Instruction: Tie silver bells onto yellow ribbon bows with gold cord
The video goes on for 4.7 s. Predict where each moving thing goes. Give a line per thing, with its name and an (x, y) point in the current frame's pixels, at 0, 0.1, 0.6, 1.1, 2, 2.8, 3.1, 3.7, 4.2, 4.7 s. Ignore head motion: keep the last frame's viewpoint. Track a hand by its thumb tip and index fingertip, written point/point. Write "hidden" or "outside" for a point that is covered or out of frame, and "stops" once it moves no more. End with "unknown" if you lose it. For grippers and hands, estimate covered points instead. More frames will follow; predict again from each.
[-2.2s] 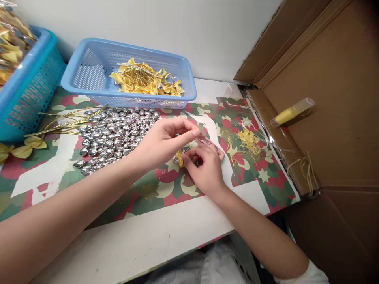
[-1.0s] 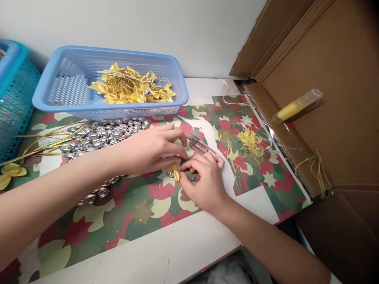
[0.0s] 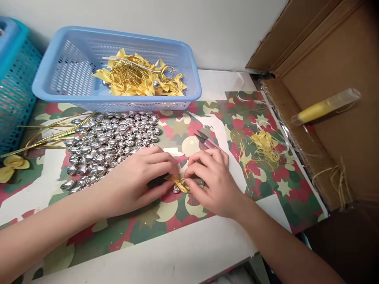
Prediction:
yellow ribbon bow with bell and gold cord: (180, 185) (181, 185) (181, 185) (181, 183) (183, 184) (183, 185) (182, 187) (187, 176) (185, 174) (184, 186)
left hand: (172, 179)/(176, 184) (170, 179)/(175, 184) (189, 175)/(183, 176) (187, 177)/(180, 178) (189, 177)/(180, 183) (182, 174)/(165, 182) (183, 170)/(172, 182) (173, 171)/(174, 181) (178, 180)/(179, 187) (182, 184)/(176, 192)
right hand: (189, 177)/(189, 183) (190, 176)/(190, 184) (187, 173)/(187, 181) (188, 170)/(186, 178) (190, 169)/(190, 177) (191, 171)/(193, 180) (203, 176)/(201, 180) (196, 190)/(198, 195) (194, 185)/(192, 190) (199, 186)/(191, 192)

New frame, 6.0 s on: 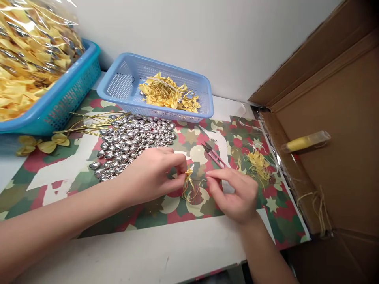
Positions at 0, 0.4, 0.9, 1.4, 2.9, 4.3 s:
yellow ribbon bow with bell and gold cord: (188, 176) (188, 183) (187, 187) (190, 176) (193, 173) (193, 182)
left hand: (182, 172)/(180, 178) (184, 182)/(181, 186) (187, 185)/(180, 186) (191, 173)/(186, 177) (190, 178)/(179, 188) (185, 184)/(175, 192)
right hand: (212, 177)/(205, 180) (198, 183)/(191, 187) (193, 188)/(191, 189) (197, 175)/(197, 180) (198, 175)/(197, 178) (198, 186)/(205, 194)

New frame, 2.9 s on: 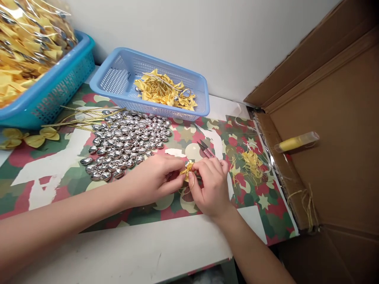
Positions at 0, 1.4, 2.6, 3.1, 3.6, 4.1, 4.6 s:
yellow ribbon bow with bell and gold cord: (187, 170) (188, 179) (187, 170) (190, 165) (189, 165) (185, 166) (181, 169)
left hand: (184, 175)/(173, 185) (180, 181)/(169, 189) (185, 170)/(176, 183) (185, 171)/(187, 167) (186, 170)/(190, 172) (184, 172)/(186, 174) (179, 172)/(183, 176)
right hand: (192, 172)/(191, 175) (192, 183)/(199, 191) (193, 177)/(196, 185) (191, 172)/(190, 178) (189, 174)/(190, 178) (188, 175)/(187, 178) (187, 175)/(186, 175)

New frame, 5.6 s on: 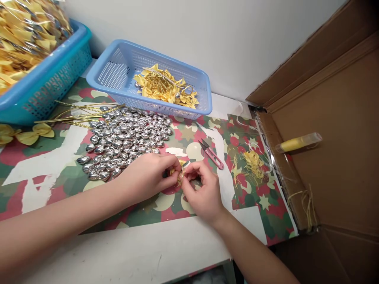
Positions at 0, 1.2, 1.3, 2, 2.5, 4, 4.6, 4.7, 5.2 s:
yellow ribbon bow with bell and gold cord: (179, 170) (178, 171) (180, 173) (187, 168) (186, 167) (186, 162) (187, 164) (188, 164) (188, 168)
pink thread snips: (211, 155) (211, 155) (211, 155) (211, 155) (211, 155) (209, 152) (219, 156) (220, 171) (201, 174)
left hand: (177, 173)/(173, 177) (175, 174)/(176, 178) (177, 176)/(179, 176) (181, 174)/(180, 176) (177, 169)/(178, 174) (182, 168)/(181, 170) (184, 169)/(179, 166) (184, 169)/(180, 164) (185, 170)/(175, 169)
right hand: (184, 177)/(185, 177) (185, 179)/(188, 177) (189, 178)/(190, 176) (184, 180)/(188, 183) (202, 185)/(204, 192) (202, 159)/(210, 153) (224, 158)/(217, 162) (212, 173)/(209, 166) (199, 176)/(201, 176)

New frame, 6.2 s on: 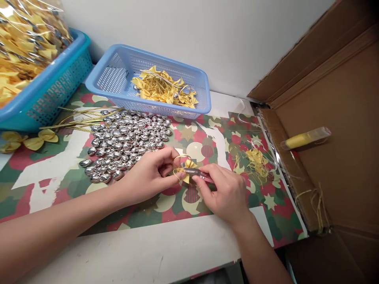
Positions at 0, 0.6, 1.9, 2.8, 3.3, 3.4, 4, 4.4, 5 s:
yellow ribbon bow with bell and gold cord: (187, 170) (186, 169) (183, 157) (181, 166) (184, 168) (184, 168) (183, 173) stops
pink thread snips: (200, 174) (199, 174) (216, 159) (204, 176) (198, 180) (197, 177) (208, 175) (202, 181) (202, 180)
left hand: (185, 172)/(174, 172) (185, 173)/(174, 172) (171, 158)/(174, 175) (176, 170)/(172, 184) (177, 172)/(167, 187) (177, 172)/(167, 187) (178, 166)/(164, 185) (181, 174)/(179, 174) (178, 164)/(174, 168)
right hand: (197, 174)/(201, 178) (197, 174)/(200, 178) (187, 157)/(191, 161) (186, 175)/(190, 169) (189, 177)/(191, 177) (188, 176)/(190, 179) (192, 168)/(196, 182) (187, 173)/(193, 186) (185, 173)/(197, 187)

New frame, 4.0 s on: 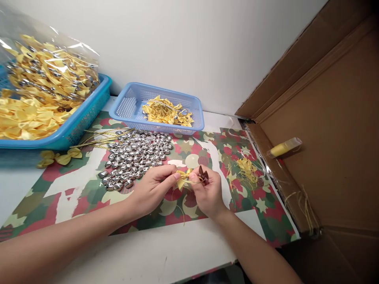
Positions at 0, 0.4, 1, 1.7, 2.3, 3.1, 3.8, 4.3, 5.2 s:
yellow ribbon bow with bell and gold cord: (184, 178) (184, 177) (184, 177) (178, 161) (179, 164) stops
pink thread snips: (203, 177) (198, 182) (198, 181) (193, 172) (197, 169) (198, 168) (194, 169) (196, 169) (203, 169)
left hand: (179, 172)/(168, 189) (182, 179)/(181, 179) (179, 170)/(176, 174) (177, 161)/(169, 177) (178, 164)/(173, 178) (179, 163)/(178, 174) (178, 165)/(178, 175) (177, 165)/(174, 176) (175, 168)/(176, 175)
right hand: (191, 173)/(194, 185) (187, 178)/(192, 188) (185, 178)/(195, 189) (187, 175)/(191, 175) (189, 172)/(195, 172) (189, 170)/(195, 173) (189, 172)/(191, 171) (192, 170)/(194, 173) (199, 170)/(197, 173)

